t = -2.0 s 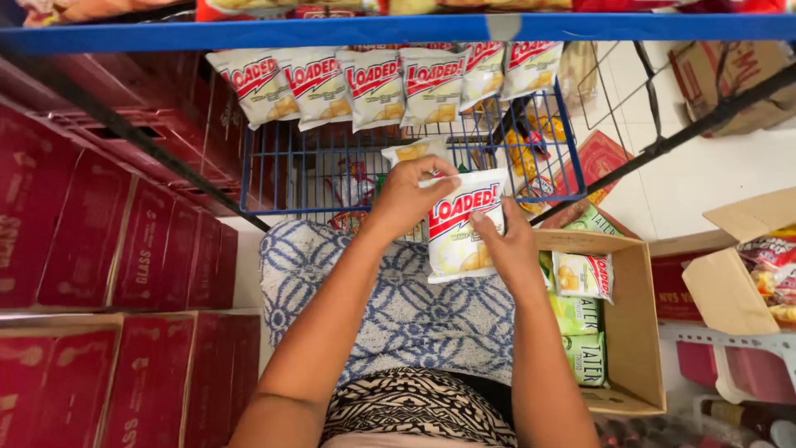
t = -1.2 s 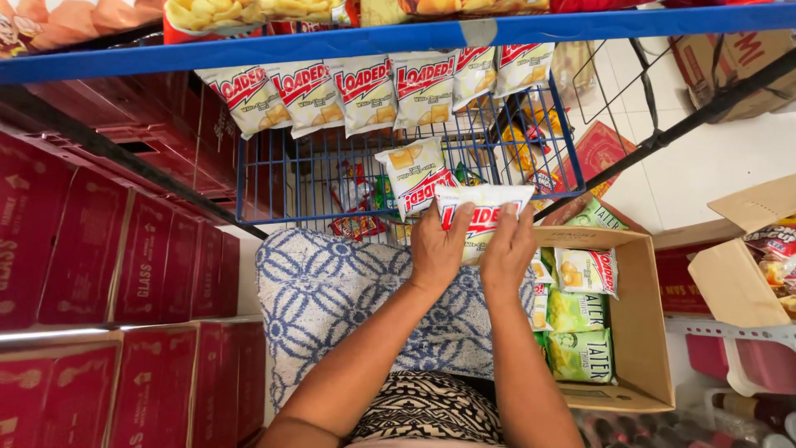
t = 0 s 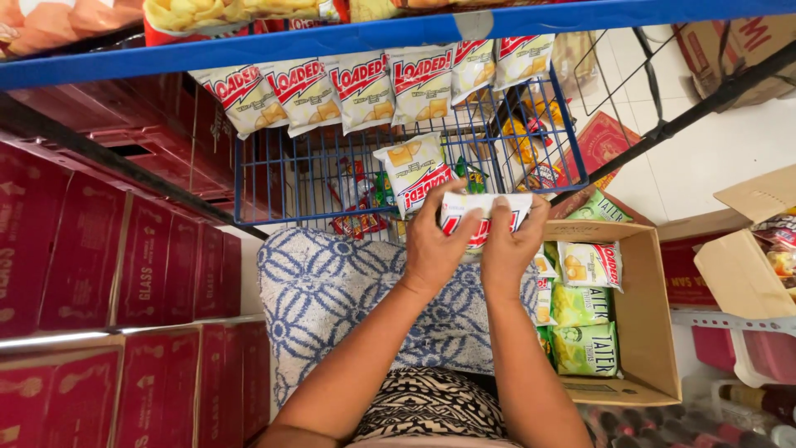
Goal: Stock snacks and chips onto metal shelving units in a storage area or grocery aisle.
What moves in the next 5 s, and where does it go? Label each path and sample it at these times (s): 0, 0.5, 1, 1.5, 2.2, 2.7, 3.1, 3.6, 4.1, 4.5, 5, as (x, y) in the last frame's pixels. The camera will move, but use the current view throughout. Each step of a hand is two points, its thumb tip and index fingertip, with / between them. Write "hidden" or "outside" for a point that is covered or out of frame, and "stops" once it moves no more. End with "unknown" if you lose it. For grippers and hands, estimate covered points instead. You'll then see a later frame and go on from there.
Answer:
white Loaded! snack bag: (484, 219) (481, 220) (482, 235) (470, 226) (498, 201) (487, 217) (479, 211) (450, 205) (465, 211) (529, 106) (494, 91)
left hand: (475, 207)/(462, 191) (472, 198)/(474, 201) (471, 200)/(474, 215) (452, 194)/(461, 200) (482, 229)/(464, 195) (419, 188)/(444, 198) (490, 210)/(477, 196) (436, 196)/(442, 192) (455, 198)/(447, 192) (499, 145)/(489, 118) (476, 102)/(466, 80)
right hand: (504, 201)/(514, 199) (497, 205)/(518, 181) (540, 200)/(535, 207) (470, 213)/(479, 200) (542, 198)/(518, 188) (528, 213)/(506, 199) (513, 180)/(505, 179) (495, 196)/(488, 198) (484, 232)/(487, 204) (539, 128)/(548, 100) (512, 92)/(523, 69)

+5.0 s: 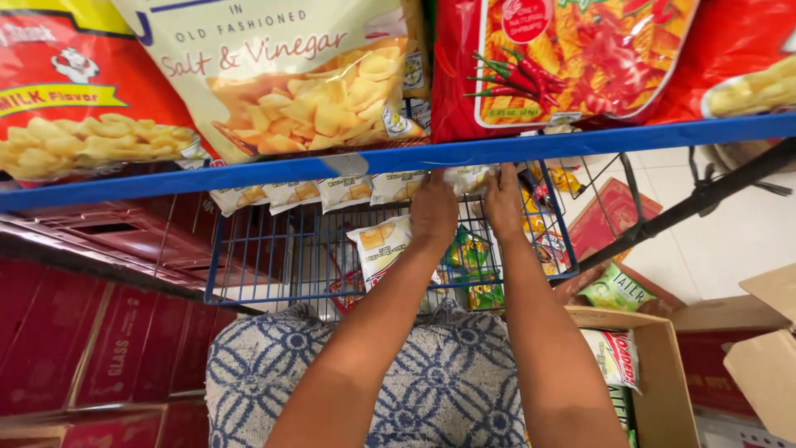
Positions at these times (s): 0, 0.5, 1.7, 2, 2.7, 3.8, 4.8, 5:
white Loaded! snack bag: (383, 250) (383, 250) (383, 250) (383, 250) (383, 250) (412, 259) (397, 342) (417, 322)
left hand: (451, 187)/(442, 165) (464, 182)/(464, 153) (401, 188)/(385, 177) (396, 191)/(380, 184) (387, 202)/(369, 183) (383, 274)/(366, 258) (376, 342)/(372, 315) (375, 325)/(375, 314)
right hand: (491, 175)/(501, 153) (479, 178)/(498, 153) (469, 198)/(496, 166) (468, 196)/(495, 167) (464, 199)/(488, 162) (449, 245)/(454, 234) (443, 332)/(434, 336) (464, 324)/(455, 321)

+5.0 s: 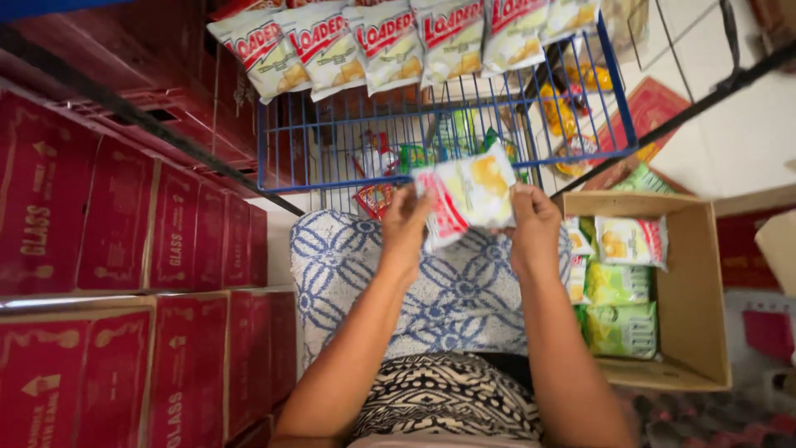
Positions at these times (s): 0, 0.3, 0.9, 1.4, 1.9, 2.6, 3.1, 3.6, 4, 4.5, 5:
white Loaded! snack bag: (465, 195) (470, 184) (450, 203) (470, 232) (472, 205) (445, 202) (409, 181) (376, 179) (376, 179) (426, 190) (448, 206)
left hand: (429, 195)/(425, 187) (440, 182)/(448, 183) (414, 178)/(417, 185) (456, 194)/(454, 202) (499, 210)/(481, 187) (433, 183)/(435, 176) (379, 173)/(396, 167) (341, 178)/(367, 167) (341, 171)/(369, 151) (423, 172)/(417, 165) (433, 173)/(434, 174)
right hand: (518, 190)/(508, 189) (515, 188)/(510, 183) (497, 219)/(491, 213) (485, 187)/(480, 199) (520, 153)/(511, 184) (489, 169)/(481, 186) (443, 202)/(436, 193) (407, 227)/(410, 233) (405, 239)/(410, 236) (445, 180)/(482, 146) (479, 171)/(477, 172)

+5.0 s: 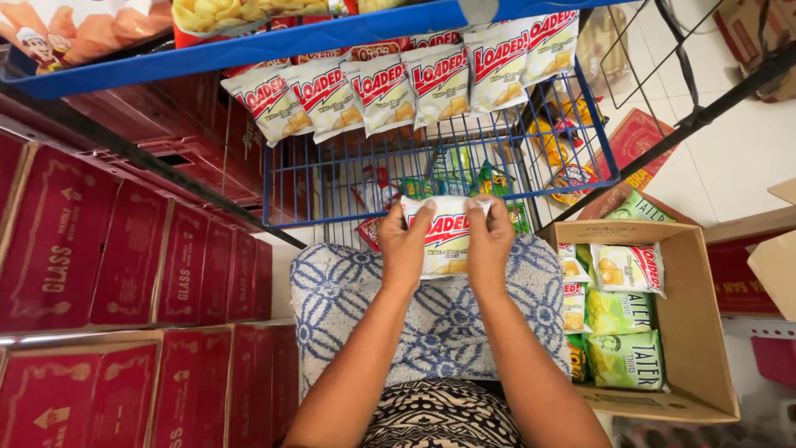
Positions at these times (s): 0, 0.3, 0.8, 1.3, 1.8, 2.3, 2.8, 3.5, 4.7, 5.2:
white Loaded! snack bag: (444, 236) (439, 239) (438, 250) (434, 225) (436, 240) (445, 236) (449, 216) (465, 209) (449, 209) (449, 244)
left hand: (429, 206)/(430, 207) (404, 198)/(413, 212) (440, 208)/(441, 207) (394, 194)/(397, 195) (379, 193)/(385, 198) (406, 190)/(402, 196) (402, 198)/(399, 199) (410, 208)/(413, 223) (461, 225)/(453, 211) (461, 257)/(459, 239)
right hand: (472, 203)/(471, 204) (469, 201)/(458, 215) (437, 217)/(439, 219) (480, 219)/(483, 206) (495, 216)/(488, 220) (499, 202)/(497, 203) (499, 208)/(494, 216) (517, 200)/(513, 207) (512, 222)/(507, 222) (436, 213)/(434, 188)

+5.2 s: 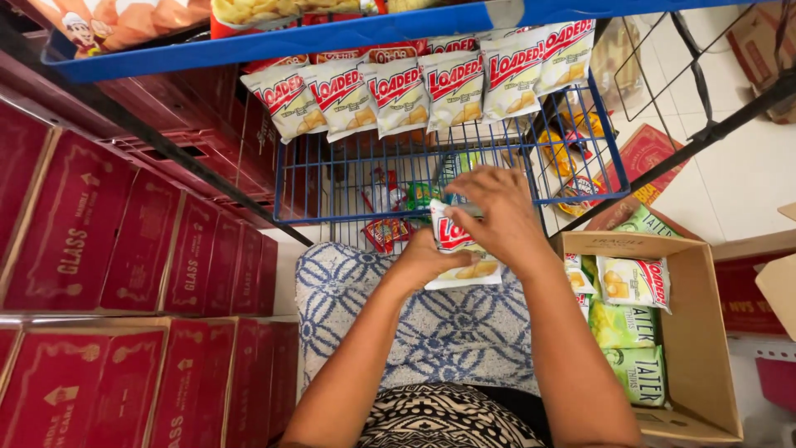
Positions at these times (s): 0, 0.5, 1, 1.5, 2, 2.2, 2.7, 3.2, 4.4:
white Loaded! snack bag: (463, 246) (467, 234) (494, 185) (577, 98) (581, 92) (574, 95) (562, 103) hidden hidden
left hand: (474, 261)/(472, 243) (477, 237)/(470, 232) (492, 216)/(484, 194) (570, 128)/(561, 106) (583, 95)/(575, 85) (576, 111)/(559, 82) (567, 131)/(565, 92) (518, 104)/(517, 77) (465, 121)/(461, 109)
right hand: (452, 215)/(451, 190) (459, 189)/(461, 190) (569, 167)/(597, 137) (599, 129)/(611, 96) (621, 91)/(620, 84) (620, 81)/(622, 75) (589, 91)/(590, 88) (561, 93)/(568, 88) (566, 91)/(586, 87)

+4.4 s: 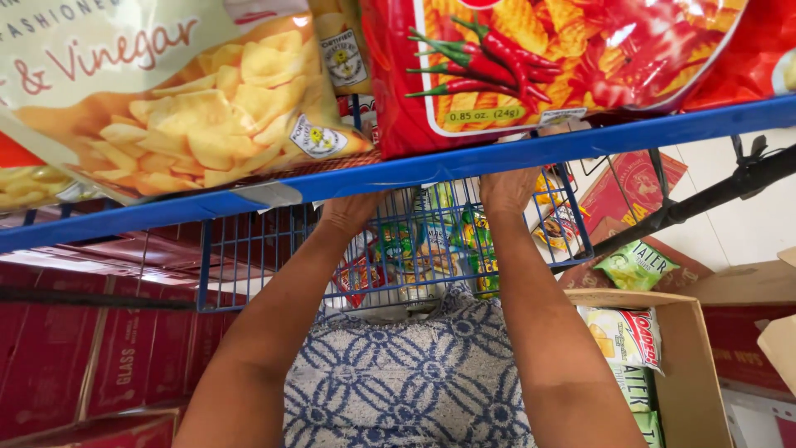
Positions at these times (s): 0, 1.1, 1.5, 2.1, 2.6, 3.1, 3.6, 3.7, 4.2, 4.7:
white Loaded! snack bag: (621, 337) (621, 337) (621, 337) (621, 337) (621, 337) (621, 337) (621, 337) (621, 337) (621, 337) (621, 319)
left hand: (390, 186)/(385, 172) (441, 184)/(439, 168) (392, 182)/(372, 160) (382, 192)/(363, 165) (278, 212)/(252, 210) (258, 201)/(247, 197) (247, 204)/(219, 204) (223, 218)/(199, 210) (484, 302)/(487, 296) (593, 344)/(580, 334)
right hand: (494, 146)/(517, 140) (487, 152)/(501, 142) (504, 141)/(522, 130) (508, 130)/(541, 118) (499, 154)/(527, 133) (305, 225)/(295, 203) (324, 256)/(321, 236) (369, 284)/(364, 263) (651, 383)/(641, 370) (655, 344)/(649, 346)

